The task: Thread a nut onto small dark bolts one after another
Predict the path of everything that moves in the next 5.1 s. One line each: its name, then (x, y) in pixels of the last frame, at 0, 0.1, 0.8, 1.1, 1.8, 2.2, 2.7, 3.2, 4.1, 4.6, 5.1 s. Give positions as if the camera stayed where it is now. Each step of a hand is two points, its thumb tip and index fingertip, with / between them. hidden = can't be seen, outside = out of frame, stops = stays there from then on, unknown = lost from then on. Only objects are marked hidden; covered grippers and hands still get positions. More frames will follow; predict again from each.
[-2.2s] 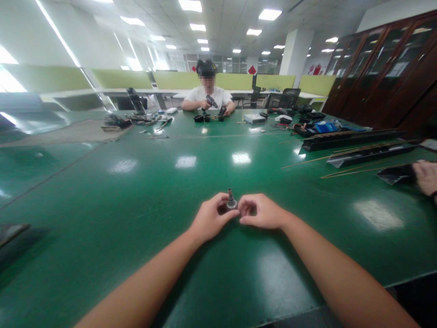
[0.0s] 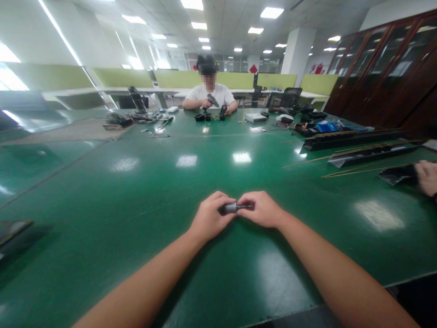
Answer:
small dark bolt with silver collar: (232, 208) (232, 208) (232, 208) (232, 208) (231, 207) (230, 205) (229, 204) (228, 204) (165, 195) (116, 235) outside
left hand: (236, 211)/(236, 204) (235, 211)/(236, 204) (235, 211)/(236, 203) (234, 211)/(236, 202) (232, 210)/(235, 202) (231, 210)/(234, 200) (229, 208)/(232, 200) (229, 208)/(231, 199) (178, 201)/(172, 196) unknown
right hand: (240, 213)/(237, 210) (240, 212)/(237, 209) (242, 211)/(239, 209) (242, 211)/(240, 209) (243, 210)/(241, 208) (244, 209)/(243, 208) (245, 208)/(245, 206) (247, 207)/(246, 205) (248, 206)/(247, 203) (246, 208)/(244, 205) (243, 206)/(241, 205)

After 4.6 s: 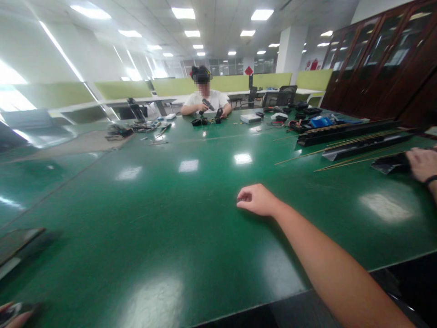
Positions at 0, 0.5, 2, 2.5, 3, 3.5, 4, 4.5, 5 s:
small dark bolt with silver collar: (113, 234) (4, 324) (4, 324) (4, 324) (171, 227) (221, 199) (219, 203) (218, 193) (216, 195)
right hand: (239, 205)/(237, 203) (235, 204)/(234, 202) (234, 213)/(234, 210) (234, 214)/(234, 210) (234, 211)/(234, 208) (240, 201)/(235, 189) (236, 209)/(231, 197) stops

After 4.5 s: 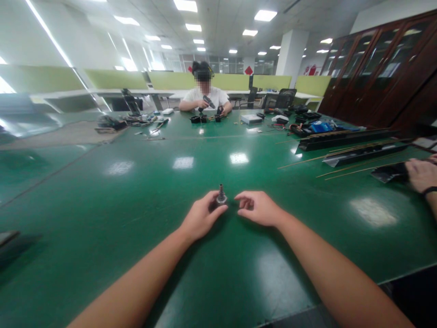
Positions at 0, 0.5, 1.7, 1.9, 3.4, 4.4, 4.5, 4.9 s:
small dark bolt with silver collar: (221, 197) (219, 198) (225, 204) stops

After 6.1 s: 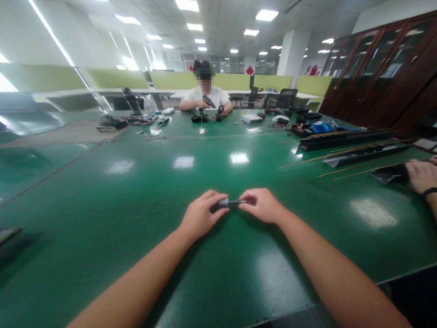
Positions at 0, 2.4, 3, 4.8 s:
small dark bolt with silver collar: (225, 203) hidden outside outside
right hand: (241, 206)/(239, 204) (242, 205)/(241, 202) (241, 207)/(240, 204) (240, 216)/(239, 211)

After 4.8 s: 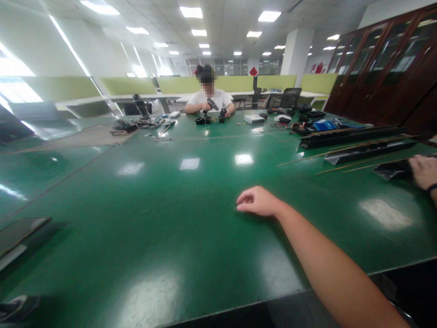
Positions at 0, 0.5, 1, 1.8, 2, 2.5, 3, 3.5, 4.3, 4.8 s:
small dark bolt with silver collar: (20, 307) hidden hidden (223, 199) (220, 199) (219, 200) (218, 200) (217, 200) (220, 201) (223, 200)
right hand: (238, 210)/(237, 206) (238, 211)/(238, 206) (239, 209)/(238, 205) (239, 208)/(236, 201) (240, 209)/(236, 201) (240, 209)/(236, 202) (237, 209)/(234, 202) (232, 209)/(229, 192) (233, 208)/(229, 197) (231, 209)/(228, 195)

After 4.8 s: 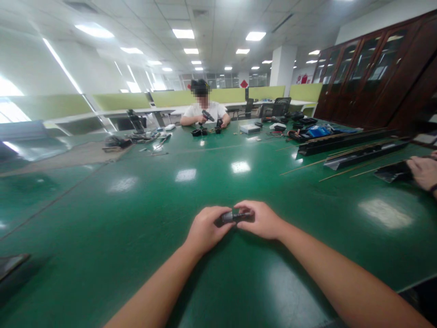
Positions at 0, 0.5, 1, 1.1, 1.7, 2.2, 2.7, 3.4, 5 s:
small dark bolt with silver collar: (229, 217) (229, 219) (229, 220) (229, 220) (229, 220) (228, 219) (227, 217) (225, 216) (166, 208)
left hand: (230, 223)/(230, 213) (232, 224)/(232, 216) (232, 225)/(233, 217) (232, 225)/(232, 216) (231, 224)/(232, 215) (230, 223)/(231, 215) (229, 222)/(229, 213) (228, 221)/(228, 212) (175, 215)/(169, 209)
right hand: (239, 226)/(234, 211) (240, 224)/(235, 217) (238, 223)/(235, 220) (238, 223)/(235, 220) (240, 223)/(237, 220) (240, 222)/(238, 219) (242, 220)/(240, 217) (243, 218)/(241, 215) (246, 214)/(244, 210)

